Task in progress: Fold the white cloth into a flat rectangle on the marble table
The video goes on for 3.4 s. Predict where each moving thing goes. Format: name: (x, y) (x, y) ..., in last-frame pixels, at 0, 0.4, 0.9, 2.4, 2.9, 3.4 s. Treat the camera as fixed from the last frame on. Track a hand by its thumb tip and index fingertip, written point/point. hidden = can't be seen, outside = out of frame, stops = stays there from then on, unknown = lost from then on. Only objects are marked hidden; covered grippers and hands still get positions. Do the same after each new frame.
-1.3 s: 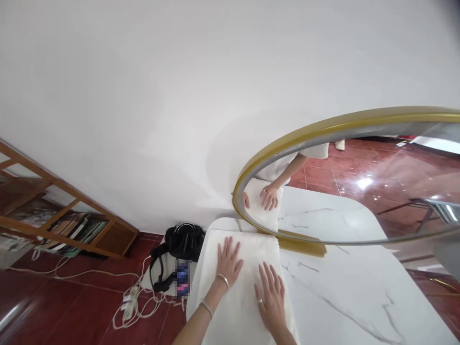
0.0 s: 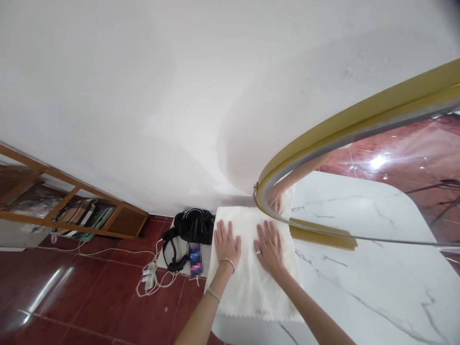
white cloth: (253, 261) (249, 244) (252, 290) (250, 268) outside (455, 186)
left hand: (236, 236)/(230, 221) (235, 231)/(234, 218) (233, 300)/(230, 282) (215, 265)/(215, 255) (363, 328)/(338, 286) outside
right hand: (257, 241)/(259, 225) (253, 225)/(252, 214) (247, 336)/(243, 299) unknown

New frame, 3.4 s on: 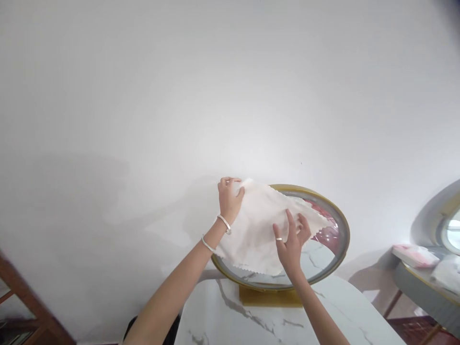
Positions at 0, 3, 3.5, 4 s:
white cloth: (262, 226) (287, 212) (272, 279) (273, 232)
left hand: (242, 185)/(243, 183) (260, 201)/(262, 189) (248, 287)/(245, 270) (251, 220)/(238, 206)

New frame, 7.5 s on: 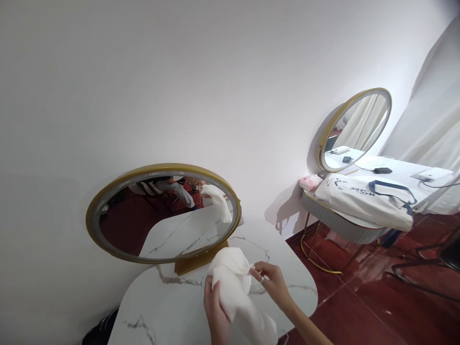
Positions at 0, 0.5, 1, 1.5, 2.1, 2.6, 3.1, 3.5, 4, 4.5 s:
white cloth: (237, 293) (245, 291) (261, 295) (267, 284) (273, 293) (265, 287) (264, 276) (259, 262) (267, 279) (260, 253)
left hand: (218, 278)/(217, 275) (231, 298)/(228, 301) (235, 302)/(230, 300) (222, 297)/(219, 302) (203, 298)/(198, 300) (236, 285)/(237, 278) (243, 254)/(234, 244) unknown
right hand: (251, 269)/(251, 276) (275, 254)/(274, 254) (290, 240)/(291, 240) (306, 231)/(311, 229) (324, 238)/(332, 229) (286, 269)/(285, 258) (258, 248)/(256, 237) (245, 231)/(245, 223) (273, 277)/(266, 257) (266, 248)/(263, 234)

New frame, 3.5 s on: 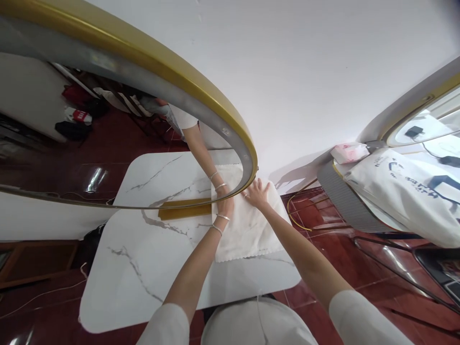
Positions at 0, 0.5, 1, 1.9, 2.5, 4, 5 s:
white cloth: (248, 222) (253, 243) (253, 217) (257, 224) (255, 246) (179, 264) (150, 251)
right hand: (242, 190)/(244, 181) (259, 242)/(259, 224) (261, 214)/(262, 200) (268, 228)/(269, 213) (265, 255)/(266, 239) (186, 283)/(188, 261) (157, 227)/(162, 211)

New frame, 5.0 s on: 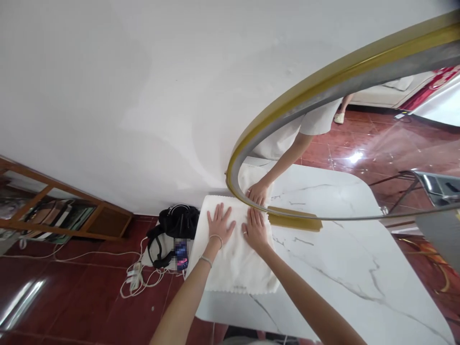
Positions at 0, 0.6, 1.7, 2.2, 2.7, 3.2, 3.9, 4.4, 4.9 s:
white cloth: (236, 245) (231, 263) (232, 275) (304, 273) (246, 262) (254, 269) hidden hidden (376, 316)
left hand: (234, 221)/(231, 207) (221, 275)/(214, 254) (220, 293)/(215, 273) (292, 268)/(291, 247) (227, 266)/(230, 252) (224, 262)/(217, 248) unknown
right hand: (244, 223)/(248, 209) (239, 242)/(234, 228) (236, 306)/(229, 283) (292, 286)/(296, 268) (243, 280)/(238, 262) (261, 290)/(257, 283) unknown

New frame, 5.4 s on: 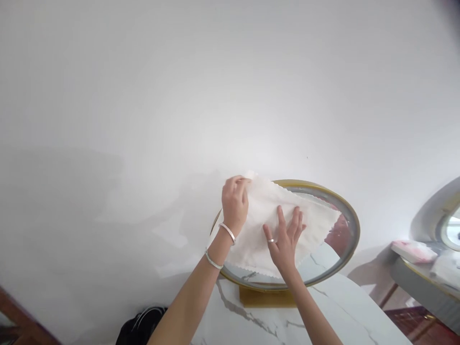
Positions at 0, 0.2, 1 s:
white cloth: (275, 228) (272, 228) (256, 234)
left hand: (247, 187)/(251, 181) (261, 192)/(261, 181) (245, 205)/(244, 190)

